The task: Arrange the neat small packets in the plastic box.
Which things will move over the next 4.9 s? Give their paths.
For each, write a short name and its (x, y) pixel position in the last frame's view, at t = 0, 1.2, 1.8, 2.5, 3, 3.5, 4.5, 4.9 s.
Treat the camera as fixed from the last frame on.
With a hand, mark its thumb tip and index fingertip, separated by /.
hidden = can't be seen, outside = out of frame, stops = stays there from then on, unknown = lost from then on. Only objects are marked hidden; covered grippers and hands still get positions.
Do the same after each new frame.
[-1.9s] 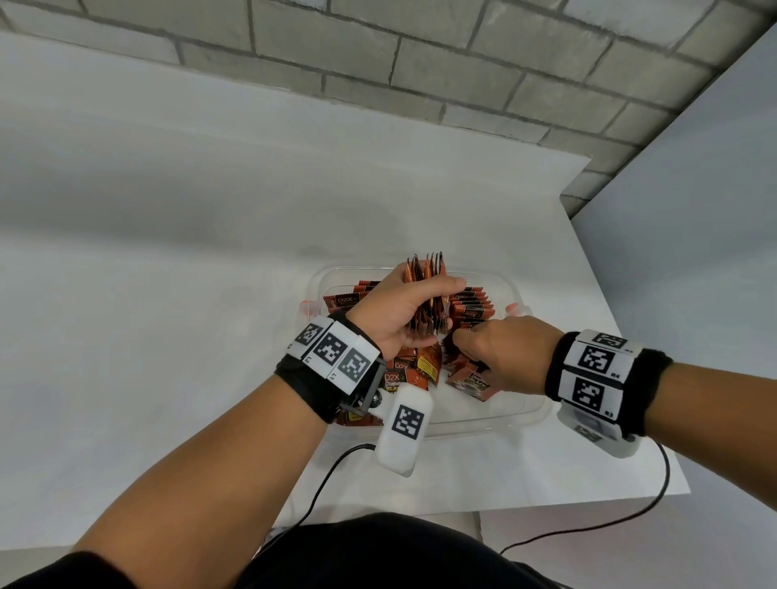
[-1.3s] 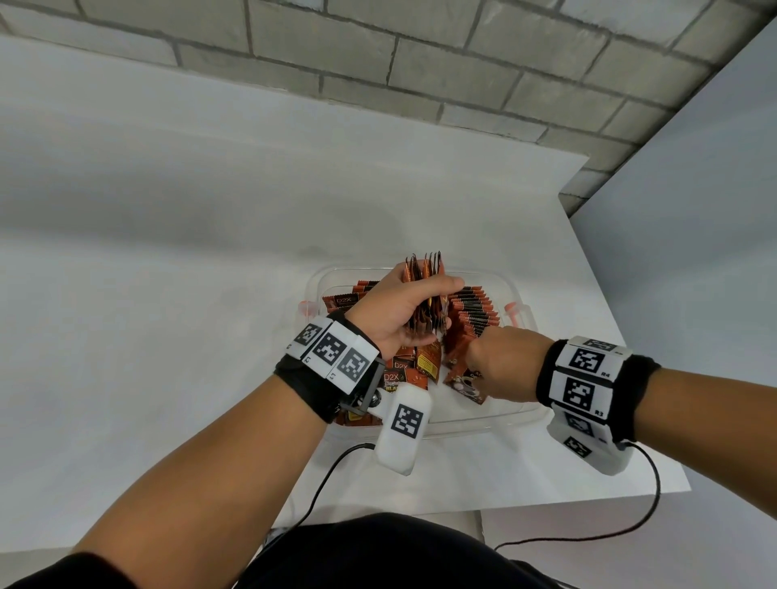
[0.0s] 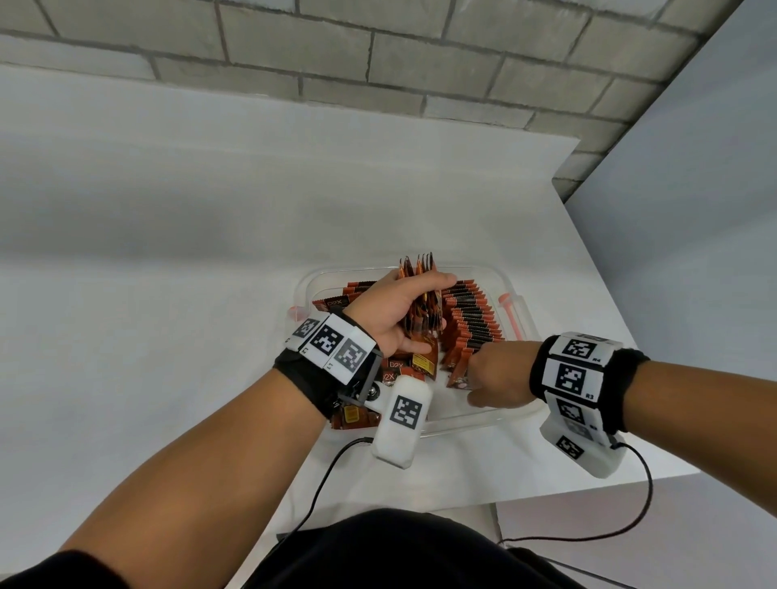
stack of orange coffee packets: (420, 298) (417, 302) (383, 293) (386, 297) (408, 302) (399, 297) (406, 293) (408, 289)
orange coffee packet: (460, 372) (485, 377) hidden hidden hidden hidden hidden hidden
orange coffee packet: hidden (443, 306) (482, 385) (476, 382) (485, 383) (485, 383) hidden hidden
orange coffee packet: hidden hidden (398, 303) (400, 307) (421, 312) (466, 263) (486, 376) (482, 385)
left hand: (465, 281)/(452, 279) (456, 307)/(453, 257) (407, 283)/(410, 261) (414, 286)/(416, 269) (428, 297)/(444, 282) (408, 263)/(423, 262) (435, 280)/(434, 259) (440, 275)/(435, 250)
right hand: (467, 387)/(497, 385) (445, 294)/(450, 255) (491, 369)/(493, 370) (492, 361)/(507, 364) (473, 314)/(477, 302) (468, 276)/(491, 275) (496, 366)/(494, 362) (500, 373)/(508, 375)

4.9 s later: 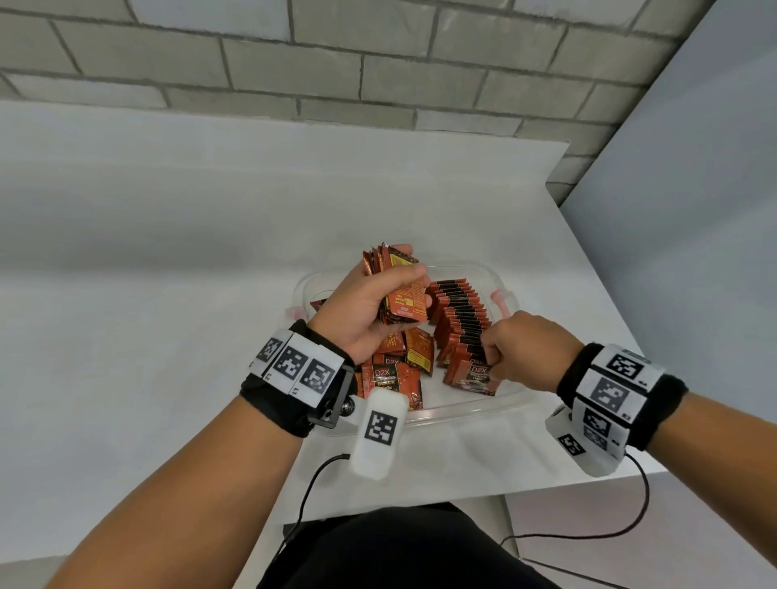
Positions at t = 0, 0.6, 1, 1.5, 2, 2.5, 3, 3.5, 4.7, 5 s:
stack of orange coffee packets: (396, 283) (397, 287) (402, 290) (404, 295) (393, 286) (394, 286) (393, 291) (395, 293) (406, 302) (404, 300)
orange coffee packet: (406, 289) (405, 292) (410, 295) (428, 303) (425, 286) (471, 344) (473, 377) (473, 380) (485, 382) (485, 382)
orange coffee packet: hidden hidden hidden hidden hidden (403, 290) (400, 296) (403, 296) (449, 305) (466, 322)
left hand: (423, 267)/(421, 247) (422, 272)/(421, 250) (423, 274)/(427, 267) (436, 270)/(443, 258) (420, 291)/(426, 250) (419, 273)/(419, 252) (409, 271)/(415, 256) (411, 263)/(416, 262) (436, 303)/(440, 261) (443, 282)/(434, 262)
right hand: (492, 366)/(499, 366) (488, 361)/(496, 356) (484, 368)/(497, 361) (445, 294)/(443, 270) (444, 314)/(444, 303) (477, 335)/(473, 334) (489, 368)/(494, 372) (487, 368)/(493, 365) (456, 297)/(453, 272) (472, 307)/(461, 296)

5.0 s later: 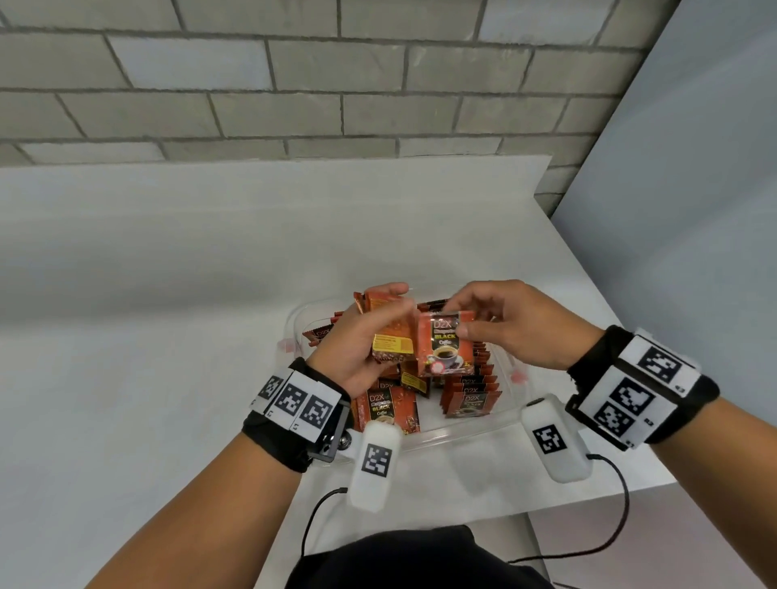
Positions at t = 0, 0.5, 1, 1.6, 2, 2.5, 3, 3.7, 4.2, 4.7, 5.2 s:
stack of orange coffee packets: (387, 325) (377, 322) (375, 325) (394, 337) (373, 322) (381, 325) (385, 329) (368, 321) (374, 322) (380, 325) (393, 338)
orange coffee packet: (444, 344) (467, 399) (461, 401) (464, 397) (464, 397) (464, 397) (464, 397) hidden hidden hidden hidden
orange coffee packet: (392, 330) (380, 328) (378, 330) (405, 333) (400, 295) (425, 332) (432, 320) (468, 395) (466, 404) (462, 405) (463, 399)
orange coffee packet: hidden hidden hidden hidden (371, 324) (381, 324) (387, 330) (369, 323) (374, 323) (381, 324) (412, 335)
left hand: (422, 305)/(415, 286) (398, 304)/(400, 284) (394, 306)/(398, 286) (418, 327)/(424, 292) (374, 277)/(397, 288) (407, 323)/(413, 283) (413, 328)/(417, 281) (383, 297)/(389, 280) (388, 298)/(395, 283) (388, 302)/(400, 288) (417, 333)/(423, 289)
right hand: (454, 328)/(442, 317) (483, 385)/(481, 390) (479, 389)/(481, 390) (421, 320)/(413, 290) (426, 309)/(437, 305) (430, 307)/(416, 278) (444, 304)/(418, 282) (477, 381)/(459, 382) (476, 389)/(471, 391) (471, 407)/(473, 391) (426, 315)/(417, 286)

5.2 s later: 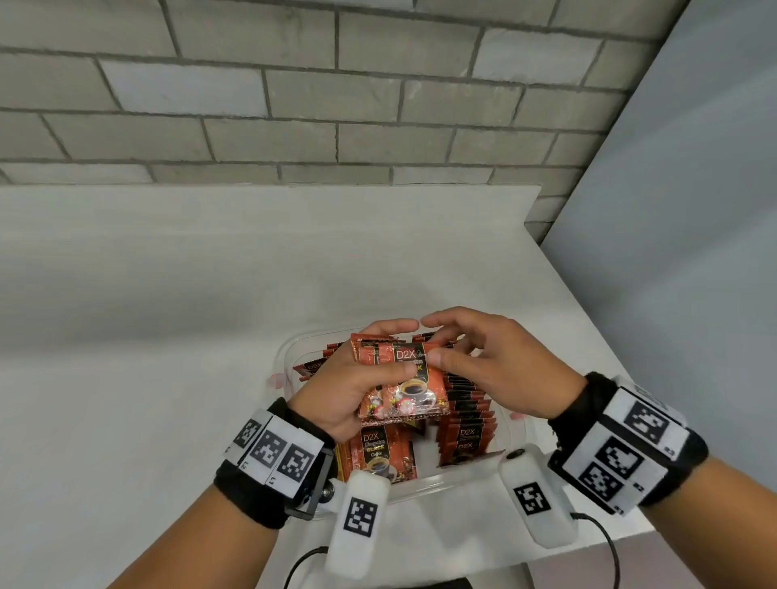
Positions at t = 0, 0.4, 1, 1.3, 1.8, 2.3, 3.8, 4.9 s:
stack of orange coffee packets: (391, 378) (363, 365) (369, 371) (367, 373) (368, 372) (381, 376) (378, 366) (382, 369)
orange coffee packet: (413, 379) (463, 395) (462, 452) (461, 453) (459, 454) (469, 459) hidden hidden
orange coffee packet: hidden (367, 370) (372, 376) (371, 378) (372, 378) (399, 374) (469, 435) (461, 452)
left hand: (417, 373)/(422, 326) (379, 323)/(385, 315) (385, 340)/(394, 321) (385, 343)/(394, 322) (384, 342)/(393, 321) (399, 362)/(408, 333) (396, 339)/(401, 318) (400, 342)/(407, 329)
right hand: (426, 355)/(416, 323) (473, 374)/(459, 367) (469, 431)/(457, 432) (471, 434)/(466, 435) (470, 444)/(469, 432) (457, 379)/(454, 371) (479, 415)/(471, 420) (481, 437)/(473, 444)

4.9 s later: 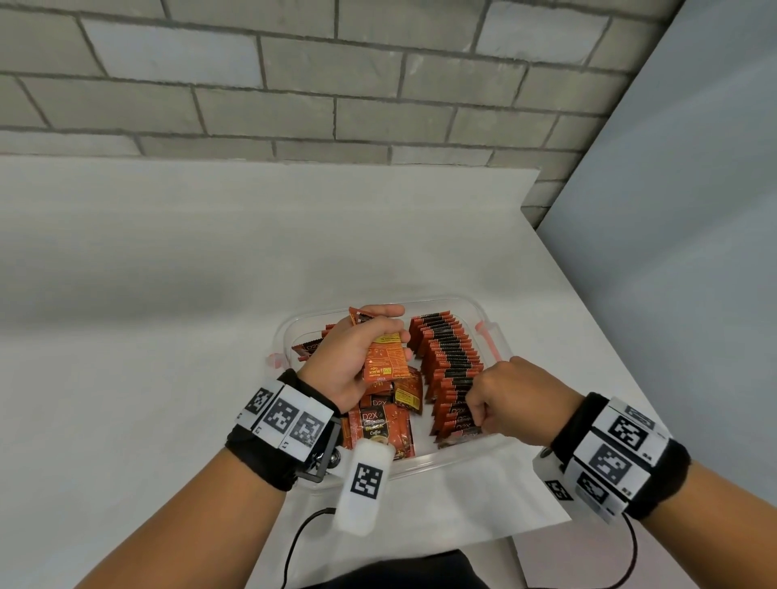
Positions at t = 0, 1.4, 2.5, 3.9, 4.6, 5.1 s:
stack of orange coffee packets: (382, 349) (427, 381) (425, 375) (425, 366) stops
left hand: (400, 322)/(408, 309) (428, 373)/(449, 361) (422, 362)/(431, 343) (423, 357)/(439, 340) (420, 358)/(431, 342) (419, 360)/(435, 346)
right hand: (478, 416)/(470, 423) (474, 363)/(461, 356) (470, 344)/(468, 337) (464, 355)/(474, 338) (459, 358)/(473, 339) (451, 339)/(465, 346)

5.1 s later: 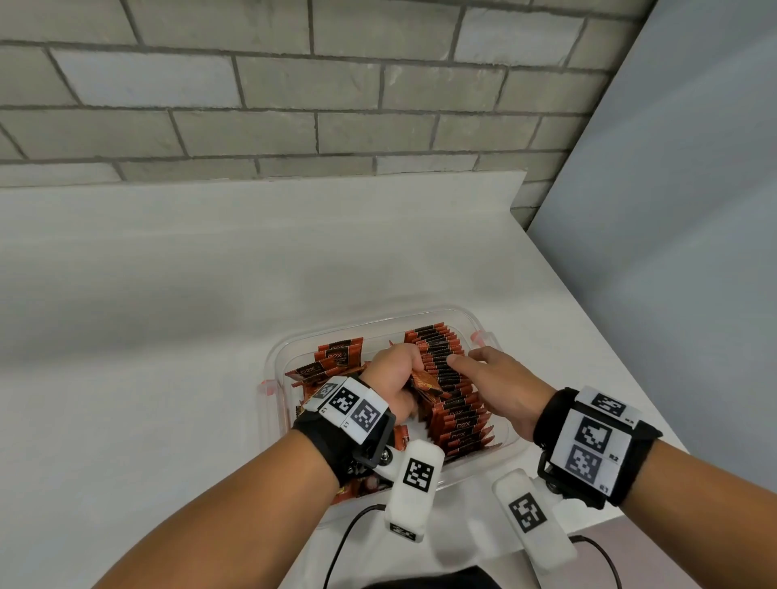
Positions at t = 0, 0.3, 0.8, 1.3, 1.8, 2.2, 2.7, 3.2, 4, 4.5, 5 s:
stack of orange coffee packets: (424, 381) (423, 381) (431, 391) (437, 406) (440, 408) (408, 401) (211, 406) (244, 418) (246, 418) (245, 421) (247, 425)
orange coffee packet: hidden hidden hidden hidden hidden hidden (380, 384) (371, 398) (330, 416) stops
left hand: (415, 375)/(430, 359) (416, 374)/(433, 358) (423, 382)/(442, 370) (437, 394)/(445, 384) (435, 399)/(450, 383) (411, 392)/(421, 381) (230, 371)/(240, 358) (274, 383)/(272, 373) (276, 380)/(274, 378) stops
right hand: (446, 352)/(461, 357) (443, 351)/(443, 376) (451, 364)/(448, 390) (451, 366)/(456, 388) (448, 368)/(446, 395) (461, 360)/(468, 374) (374, 379)/(377, 379) (369, 390)/(380, 389) (321, 416)/(345, 407) (328, 393)/(365, 344) (314, 399)/(356, 350)

